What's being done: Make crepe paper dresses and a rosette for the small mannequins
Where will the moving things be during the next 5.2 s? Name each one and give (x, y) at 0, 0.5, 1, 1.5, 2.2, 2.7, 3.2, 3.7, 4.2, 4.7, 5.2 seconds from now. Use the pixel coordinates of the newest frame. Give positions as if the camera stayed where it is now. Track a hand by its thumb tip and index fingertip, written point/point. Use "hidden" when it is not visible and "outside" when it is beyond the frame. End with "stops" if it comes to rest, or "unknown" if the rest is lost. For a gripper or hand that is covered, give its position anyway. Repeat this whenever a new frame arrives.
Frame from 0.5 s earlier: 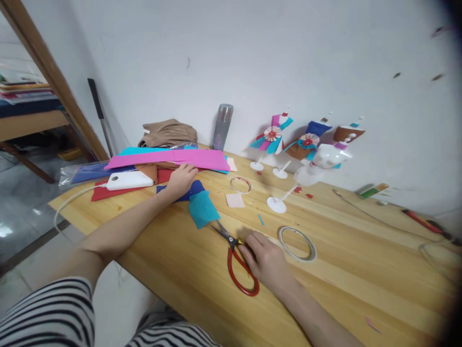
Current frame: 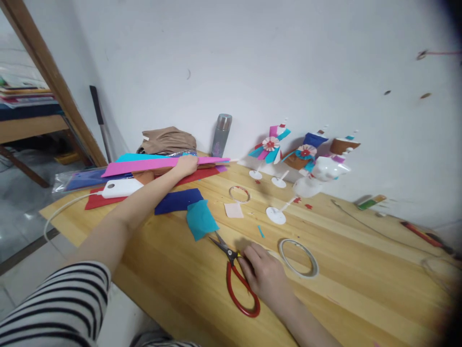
stack of crepe paper sheets, pink on top: (166, 164) (168, 154) (167, 156) (164, 167) (166, 166) (168, 166) (170, 166) (174, 167) stops
small pale pink paper square: (234, 210) (234, 210) (234, 210) (234, 210) (234, 210) (234, 210) (234, 210) (234, 210) (249, 212) (224, 198) (225, 192)
left hand: (197, 163)/(195, 164) (189, 143)/(189, 144) (190, 149)/(190, 149) (198, 167)/(193, 168) (195, 172)/(196, 173) (193, 174)/(195, 173) (197, 176)/(200, 168) (209, 200)/(211, 199) (242, 211)/(240, 214) (214, 197)/(215, 200) (212, 190)/(214, 192)

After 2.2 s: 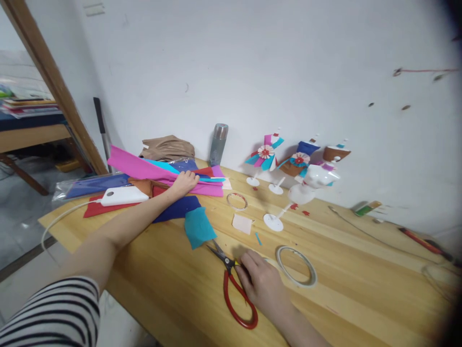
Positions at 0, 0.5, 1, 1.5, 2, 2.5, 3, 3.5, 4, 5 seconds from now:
small teal crepe paper square: (199, 227) (199, 227) (199, 227) (199, 227) (199, 227) (199, 227) (199, 227) (199, 227) (199, 227) (239, 225)
small pale pink paper square: (242, 224) (242, 224) (242, 224) (242, 224) (243, 218) (221, 205) (221, 203) (177, 210) (171, 200) (208, 205)
dark blue crepe paper rectangle: (178, 208) (178, 208) (178, 208) (178, 208) (178, 208) (178, 208) (178, 208) (179, 210) (172, 200) (219, 196)
left hand: (193, 180)/(194, 180) (191, 181)/(193, 181) (195, 183)/(198, 175) (207, 207)/(209, 206) (239, 218)/(238, 221) (212, 204)/(213, 207) (209, 197)/(211, 199) (168, 216)/(167, 210) (170, 201)/(162, 196) (212, 196)/(206, 193)
right hand: (241, 262)/(241, 270) (239, 263)/(239, 268) (238, 262)/(241, 270) (238, 263)/(241, 271) (239, 262)/(240, 269) (240, 262)/(239, 268) (240, 263)/(240, 269) (234, 272)/(235, 281) (232, 271)/(235, 281) (249, 232)/(243, 232)

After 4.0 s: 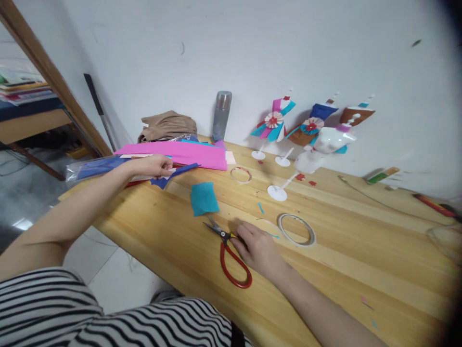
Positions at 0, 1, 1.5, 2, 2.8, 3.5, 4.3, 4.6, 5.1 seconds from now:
small teal crepe paper square: (204, 199) (240, 194) (253, 197) (282, 189) (251, 203) (249, 205) (249, 198) (258, 187) (269, 211)
small pale pink paper square: (170, 171) (207, 164) (228, 196) (173, 166) (229, 177) (241, 195) (243, 195) hidden hidden
dark blue crepe paper rectangle: (174, 174) (220, 167) (235, 189) (183, 172) (187, 177) stops
white double-sided tape roll: (297, 229) (297, 229) (297, 229) (297, 229) (297, 229) (297, 229) (295, 222) (297, 222) (309, 229)
left hand: (173, 176)/(165, 173) (213, 169)/(207, 166) (240, 196)/(238, 197) (173, 169)/(166, 167) (231, 181)/(229, 179) (229, 188)/(233, 189) (239, 196)/(243, 197) (247, 185)/(248, 189) (264, 212)/(261, 214)
right hand: (234, 234)/(237, 242) (250, 200)/(244, 201) (263, 207)/(258, 208) (284, 197)/(286, 198) (248, 216)/(253, 217) (252, 202)/(253, 204) (296, 227)/(291, 221) (288, 223)/(293, 221) (298, 233)/(300, 233)

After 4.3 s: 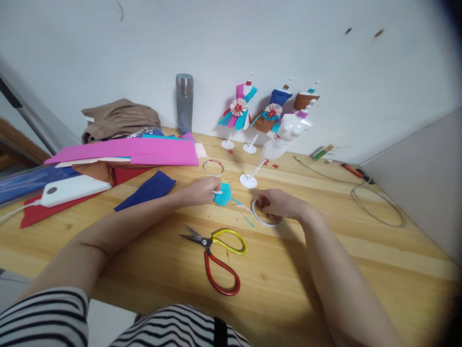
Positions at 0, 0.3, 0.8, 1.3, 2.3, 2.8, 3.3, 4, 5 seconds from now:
small teal crepe paper square: (223, 195) (230, 181) (242, 205) (229, 167) (238, 209) (232, 211) (230, 216) (277, 188) (269, 199)
small pale pink paper square: (217, 192) hidden hidden hidden hidden hidden hidden (271, 182) (262, 192)
white double-sided tape roll: (266, 211) (268, 210) (278, 215) (290, 210) (255, 197) (228, 182) (230, 182) (233, 181) (227, 183)
left hand: (213, 193)/(217, 194) (220, 180)/(222, 184) (239, 204)/(236, 207) (226, 167)/(232, 163) (227, 215)/(224, 219) (227, 219)/(225, 220) (225, 209)/(228, 208) (224, 184)/(223, 192) (224, 190)/(224, 195)
right hand: (267, 213)/(262, 208) (260, 211)/(264, 209) (269, 219)/(271, 219) (283, 211)/(287, 212) (255, 202)/(255, 205) (226, 191)/(227, 191) (228, 214)/(231, 211) (275, 184)/(276, 185) (269, 195)/(260, 197)

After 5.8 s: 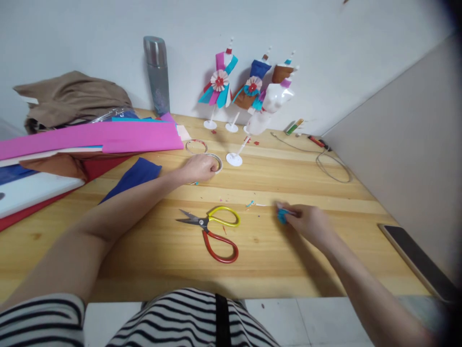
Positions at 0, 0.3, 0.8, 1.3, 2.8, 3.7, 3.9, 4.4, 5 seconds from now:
small teal crepe paper square: (282, 215) (230, 202) (208, 197) (199, 204) hidden hidden hidden (246, 225) (247, 204)
small pale pink paper square: (280, 205) (226, 194) hidden hidden hidden hidden hidden (235, 221) (241, 200)
scissors with red and yellow handles: (210, 227) (210, 227) (210, 227) (204, 233) (198, 241) (194, 248) stops
left hand: (210, 172)/(209, 176) (210, 173)/(210, 176) (211, 174)/(212, 176) (211, 175)/(211, 177) (197, 171)/(207, 178) stops
right hand: (284, 215)/(278, 212) (234, 202)/(226, 200) (208, 200)/(205, 203) (201, 198)/(193, 203) (209, 203)/(207, 207) (209, 197)/(207, 202) (224, 209)/(223, 215) (241, 222)/(241, 229) (260, 218)/(257, 227)

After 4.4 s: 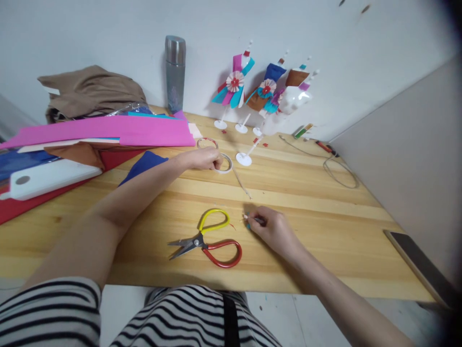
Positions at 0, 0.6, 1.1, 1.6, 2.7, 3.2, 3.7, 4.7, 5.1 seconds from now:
small teal crepe paper square: (257, 221) (260, 201) (262, 186) (260, 183) (259, 178) stops
small pale pink paper square: (245, 217) (252, 196) (258, 181) hidden (265, 178) stops
left hand: (210, 166)/(214, 171) (211, 167)/(214, 170) (218, 162)/(215, 169) (224, 167)/(223, 173) (214, 173)/(222, 176) (217, 177)/(215, 176) (221, 185)/(215, 185) (213, 188)/(216, 193) (198, 178)/(199, 184)
right hand: (251, 218)/(251, 225) (270, 216)/(267, 224) (256, 178)/(257, 181) (255, 179)/(259, 183) (223, 170)/(232, 167) (223, 170)/(233, 167) (222, 171)/(230, 171) (222, 187)/(220, 191) (257, 176)/(260, 179)

